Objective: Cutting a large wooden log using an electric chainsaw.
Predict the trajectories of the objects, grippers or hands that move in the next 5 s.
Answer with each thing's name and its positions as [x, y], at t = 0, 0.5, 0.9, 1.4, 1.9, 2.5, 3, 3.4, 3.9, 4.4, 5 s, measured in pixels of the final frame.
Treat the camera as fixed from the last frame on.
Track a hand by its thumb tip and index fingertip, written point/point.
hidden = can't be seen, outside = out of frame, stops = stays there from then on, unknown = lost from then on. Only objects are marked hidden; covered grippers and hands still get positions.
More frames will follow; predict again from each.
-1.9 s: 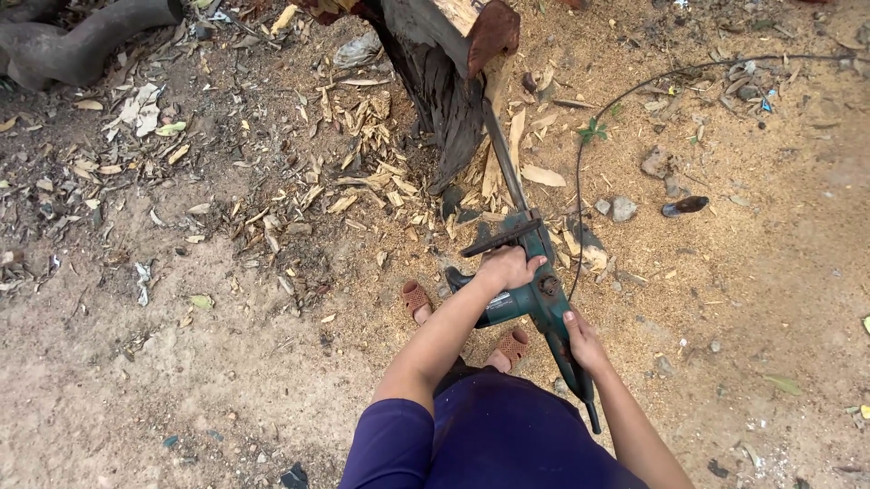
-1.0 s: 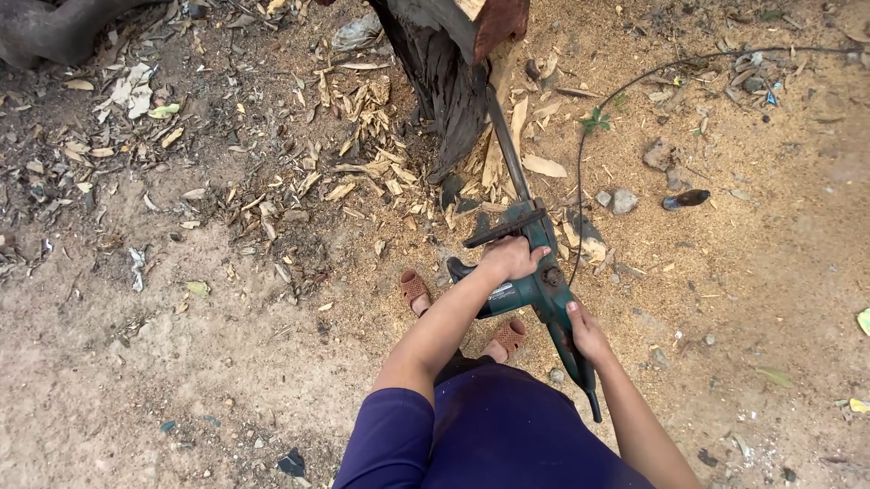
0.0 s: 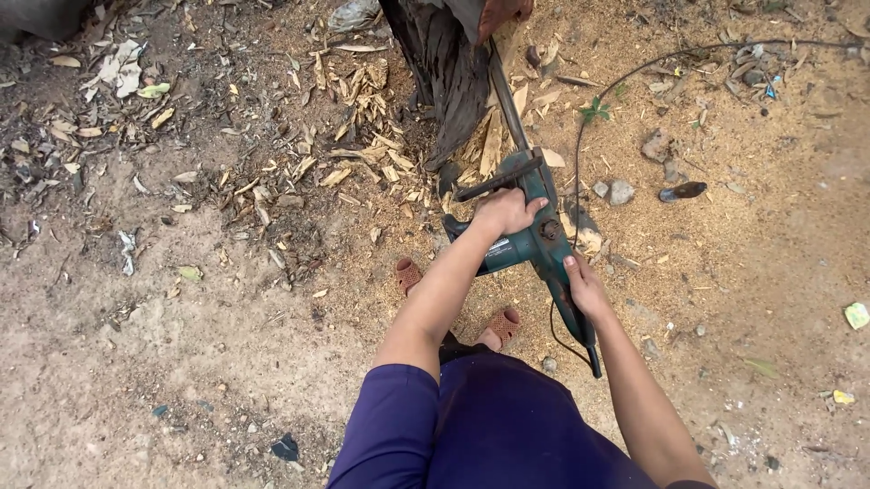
green electric chainsaw: [541, 219] [544, 234] [547, 244] [545, 219] [545, 237] [545, 243] [543, 221] [541, 237] [540, 248] stops
left hand: [545, 200]/[520, 209] [546, 218]/[522, 225] [557, 215]/[538, 224] [550, 192]/[538, 206] [549, 215]/[532, 223] [545, 227]/[526, 231] [542, 202]/[524, 205] [544, 221]/[524, 226] [543, 234]/[522, 236] stops
right hand: [573, 255]/[571, 252] [574, 272]/[570, 276] [584, 275]/[578, 289] [589, 243]/[572, 260] [575, 271]/[572, 284] [574, 276]/[564, 299] [574, 250]/[563, 272] [571, 268]/[560, 288] [573, 279]/[565, 287] [574, 284]/[567, 290] [569, 286]/[564, 289]

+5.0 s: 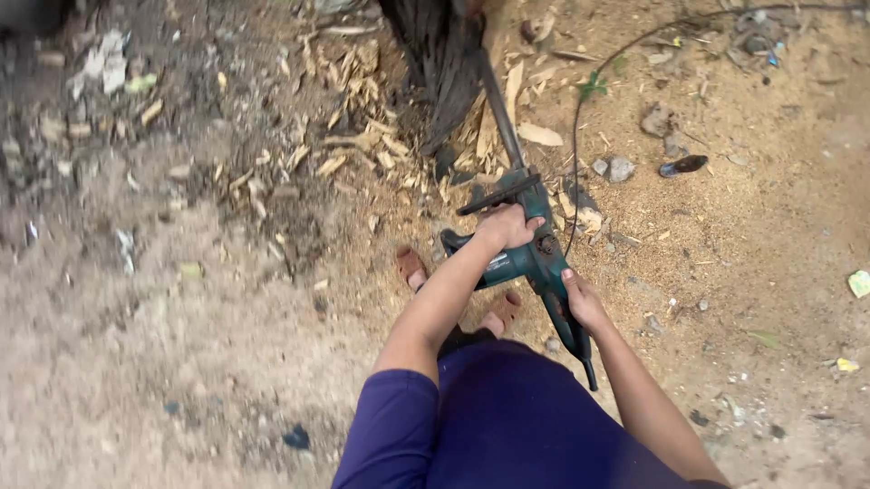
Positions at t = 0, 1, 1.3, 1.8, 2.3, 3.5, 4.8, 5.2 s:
green electric chainsaw: [537, 235] [533, 221] [535, 213] stops
left hand: [541, 218]/[520, 222] [539, 211]/[515, 214] [539, 201]/[517, 203] [536, 198]/[513, 202] [536, 198]/[515, 201] [532, 203]/[513, 208] [535, 191]/[515, 195] [533, 195]/[512, 198]
right hand: [570, 266]/[564, 270] [567, 255]/[562, 256] [564, 244]/[560, 249] [570, 243]/[565, 247] [566, 241]/[558, 253] [566, 248]/[564, 254] [574, 236]/[564, 248] [539, 260]/[552, 250]

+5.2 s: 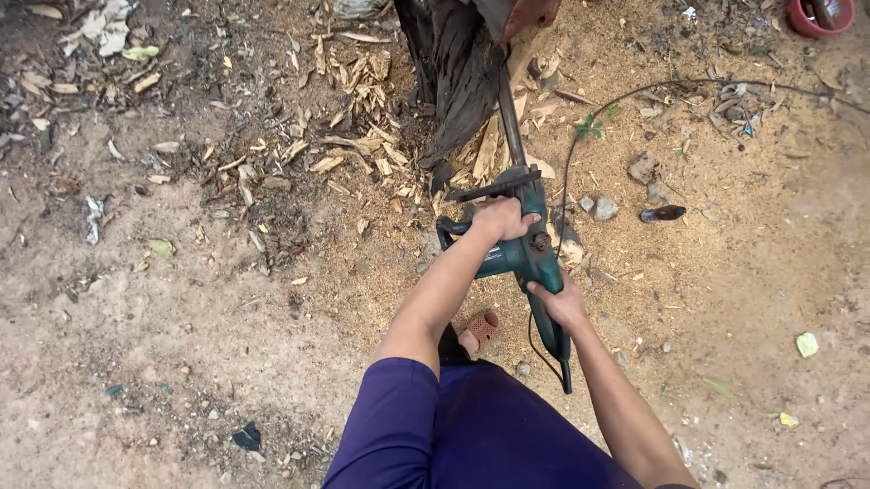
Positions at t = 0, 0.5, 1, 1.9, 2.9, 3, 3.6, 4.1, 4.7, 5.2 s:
green electric chainsaw: [531, 232] [530, 238] [527, 249] [524, 248] [528, 237] [530, 237] [530, 223] [528, 233] stops
left hand: [536, 218]/[514, 219] [497, 246]/[481, 241] [532, 234]/[512, 246] [527, 232]/[504, 234] [531, 221]/[509, 225] [532, 219]/[510, 223] [536, 197]/[513, 206] [539, 216]/[510, 225] stops
right hand: [532, 282]/[544, 274] [542, 300]/[551, 291] [534, 310]/[543, 302] [531, 310]/[538, 300] [539, 301]/[543, 292] [542, 300]/[545, 290] [532, 291]/[542, 265] [536, 300]/[541, 284] stops

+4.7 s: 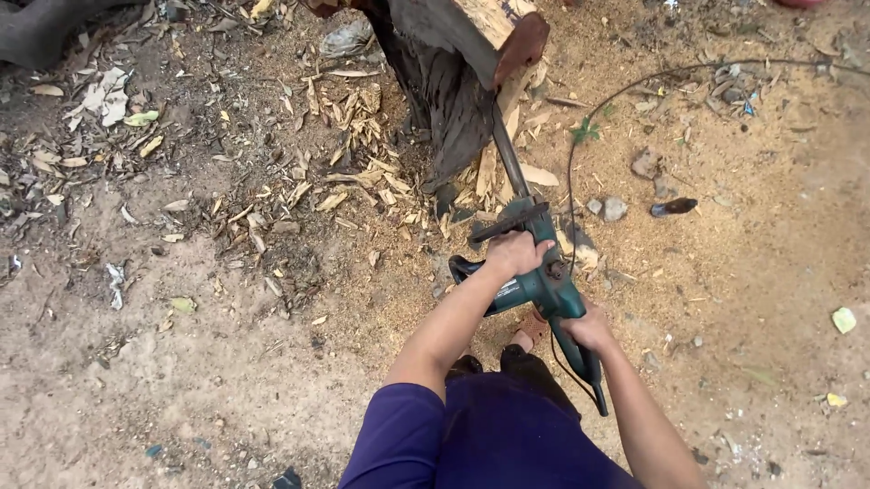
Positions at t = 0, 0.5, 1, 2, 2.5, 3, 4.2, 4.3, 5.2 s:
green electric chainsaw: [544, 261] [544, 265] [542, 263] [542, 303] [539, 301] [495, 286] [430, 254] [431, 254] [437, 284]
left hand: [552, 245]/[528, 253] [550, 246]/[527, 254] [547, 243]/[526, 251] [549, 309]/[543, 302] [553, 300]/[522, 300] [498, 278]/[474, 289] [427, 242]/[409, 243] [429, 239]/[410, 243] [436, 277]/[426, 280]
right hand: [556, 330]/[560, 312] [561, 330]/[561, 314] [559, 331]/[558, 314] [555, 370]/[565, 338] [553, 374]/[570, 323] [507, 359]/[529, 317] [400, 322]/[447, 299] [398, 321]/[444, 297] [420, 359]/[460, 329]

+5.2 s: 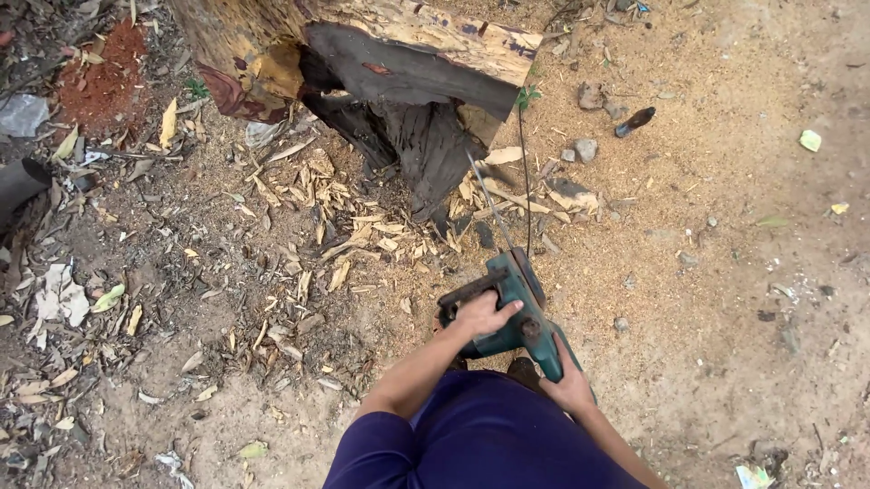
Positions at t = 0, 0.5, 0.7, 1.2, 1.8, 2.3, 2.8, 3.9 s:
green electric chainsaw: [518, 306] [578, 289] [590, 264] [587, 235] [585, 221] [582, 227] [583, 229] [589, 236]
left hand: [523, 303]/[507, 308] [599, 286]/[570, 298] [611, 260]/[577, 273] [598, 219]/[568, 236] [600, 211]/[568, 225] [590, 216]/[562, 230] [588, 217]/[560, 230] [597, 216]/[574, 230]
right hand: [542, 379]/[556, 333] [611, 346]/[610, 300] [616, 313]/[619, 273] [623, 258]/[611, 245] [619, 244]/[605, 235] [612, 249]/[601, 240] [618, 251]/[606, 243] [626, 253]/[611, 251]

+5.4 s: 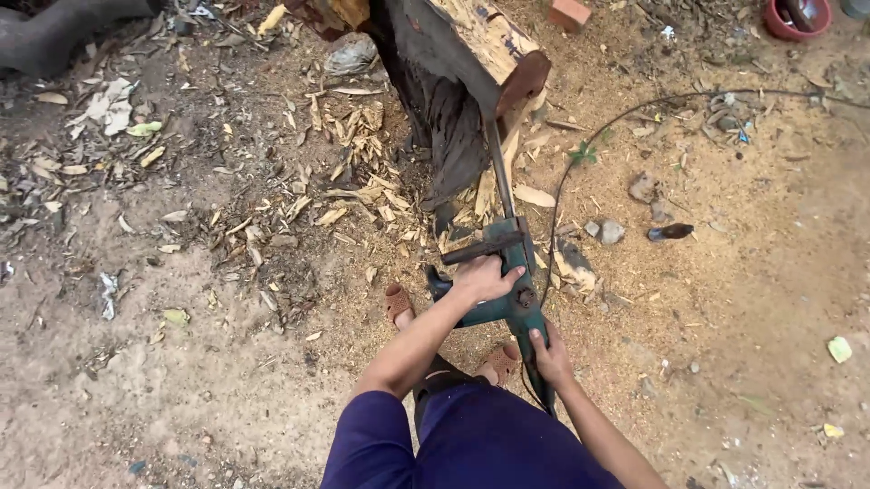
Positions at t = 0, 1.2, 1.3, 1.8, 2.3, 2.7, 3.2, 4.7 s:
green electric chainsaw: [518, 280] [515, 272] [515, 271] [510, 270] [503, 275] [499, 263] [499, 269] [493, 271]
left hand: [522, 270]/[496, 276] [522, 257]/[496, 260] [522, 256]/[495, 259] [520, 253]/[497, 256] [512, 257]/[490, 260] [508, 243]/[488, 245] [507, 255]/[488, 257] [497, 254]/[479, 258]
right hand: [531, 325]/[537, 312] [531, 313]/[523, 318] [529, 313]/[522, 317] [528, 308]/[521, 312] [522, 312]/[515, 316] [519, 299]/[510, 305] [519, 311]/[512, 312] [510, 308]/[502, 320]

